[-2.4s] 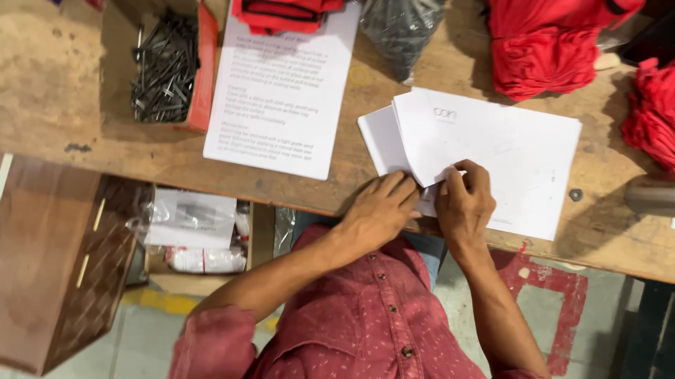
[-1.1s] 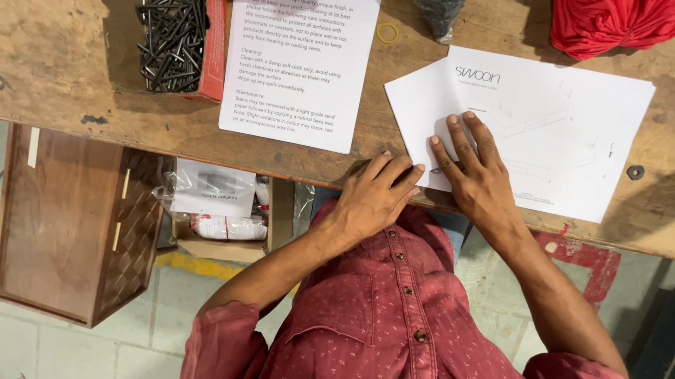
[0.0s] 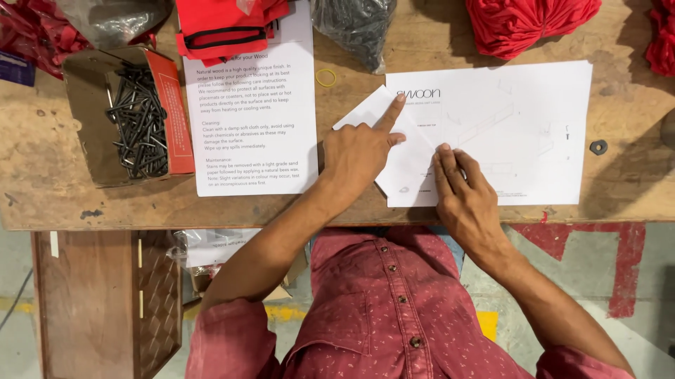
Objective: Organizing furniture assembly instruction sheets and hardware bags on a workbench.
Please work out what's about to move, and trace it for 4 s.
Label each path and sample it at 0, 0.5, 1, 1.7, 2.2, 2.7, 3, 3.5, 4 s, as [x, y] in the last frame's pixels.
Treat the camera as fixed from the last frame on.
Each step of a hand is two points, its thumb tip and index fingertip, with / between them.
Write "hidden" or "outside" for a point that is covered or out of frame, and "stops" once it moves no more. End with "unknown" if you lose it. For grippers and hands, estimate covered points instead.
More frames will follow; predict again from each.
folded white paper sheet: [388, 142] [385, 142] [392, 142] [404, 162] [406, 164] [404, 169] [356, 177] [489, 145] [467, 127]
red HARDWARE pouch: hidden hidden hidden outside outside outside [419, 88] [371, 110] [388, 108]
left hand: [403, 141]/[403, 98] [396, 134]/[391, 87] [392, 124]/[384, 76] [368, 147]/[365, 142] [370, 150]/[369, 144] [367, 155]/[365, 148] [321, 183]/[323, 175] [420, 172]/[410, 149] [422, 142]/[427, 132]
right hand: [454, 184]/[441, 152] [425, 136]/[414, 100] [433, 170]/[444, 132] outside outside outside [435, 172]/[425, 162] [459, 190]/[505, 147] [452, 156]/[448, 146]

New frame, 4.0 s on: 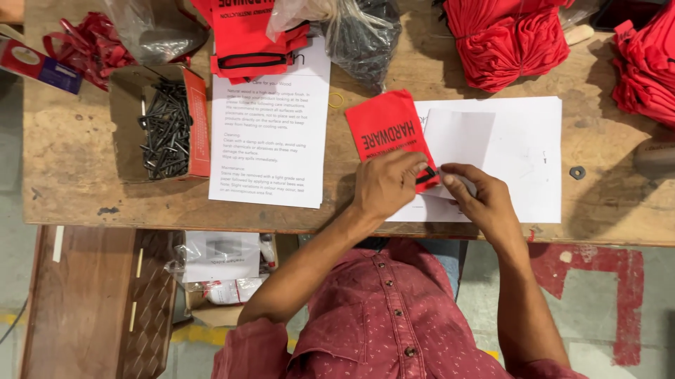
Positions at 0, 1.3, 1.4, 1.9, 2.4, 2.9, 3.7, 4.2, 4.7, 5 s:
folded white paper sheet: [458, 156] [473, 198] [442, 219] [414, 215] [408, 217] [417, 212] [425, 199] [413, 213] hidden hidden
red HARDWARE pouch: [390, 137] [374, 142] [374, 141] [380, 132] [394, 128] [397, 127] [400, 146] [366, 160] [334, 175] [227, 77]
left hand: [420, 165]/[424, 157] [391, 186]/[389, 181] [393, 185]/[390, 181] [400, 180]/[395, 176] [418, 169]/[419, 162] [411, 176]/[419, 166] [411, 198]/[422, 183] [403, 209]/[410, 194] [340, 209]/[318, 174] [234, 95]/[196, 78]
right hand: [445, 180]/[442, 172] [470, 222]/[528, 183] [449, 240]/[490, 197] [418, 232]/[442, 190] [418, 226]/[427, 183] [434, 226]/[442, 206] [437, 209]/[437, 204] [414, 201]/[438, 175] [385, 209]/[390, 197] [390, 216]/[390, 200]

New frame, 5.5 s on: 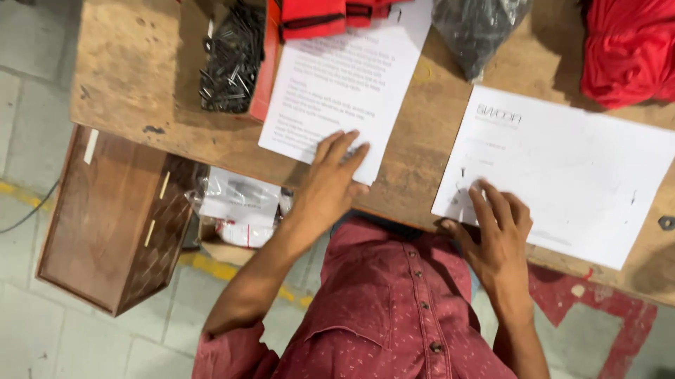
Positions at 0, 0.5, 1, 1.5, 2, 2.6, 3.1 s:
wood care instruction sheet: [343, 86] [338, 84] [338, 81] [334, 83] stops
left hand: [364, 187]/[366, 143] [357, 168]/[358, 158] [347, 153]/[344, 151] [346, 158]/[339, 153] [345, 154]/[337, 152] [337, 150]/[331, 140] [329, 145]/[328, 135]
right hand: [452, 219]/[473, 190] [437, 215]/[454, 189] [429, 215]/[445, 182] [443, 212]/[447, 181] [451, 208]/[442, 182] [452, 195]/[457, 190] [470, 188]/[471, 184]

